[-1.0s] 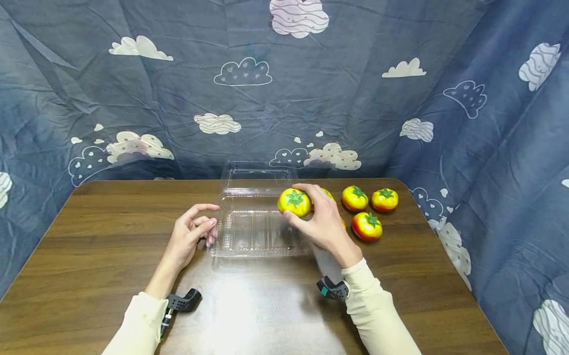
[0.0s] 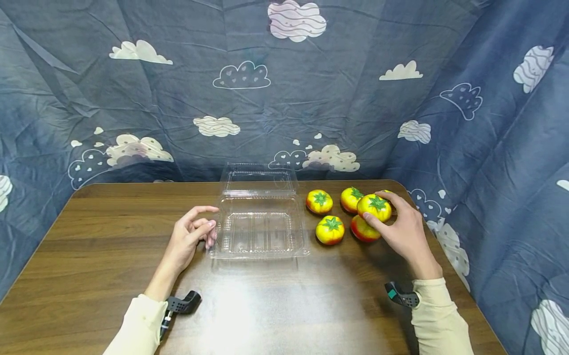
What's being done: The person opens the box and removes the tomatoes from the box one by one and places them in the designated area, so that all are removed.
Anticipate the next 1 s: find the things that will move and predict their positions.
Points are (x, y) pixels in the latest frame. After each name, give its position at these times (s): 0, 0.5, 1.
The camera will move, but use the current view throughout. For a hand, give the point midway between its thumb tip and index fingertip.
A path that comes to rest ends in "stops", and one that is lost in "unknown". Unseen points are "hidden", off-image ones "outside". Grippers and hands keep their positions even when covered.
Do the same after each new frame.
yellow-red tomato: (374, 208) (417, 215) hidden
right hand: (377, 203) (419, 210) unknown

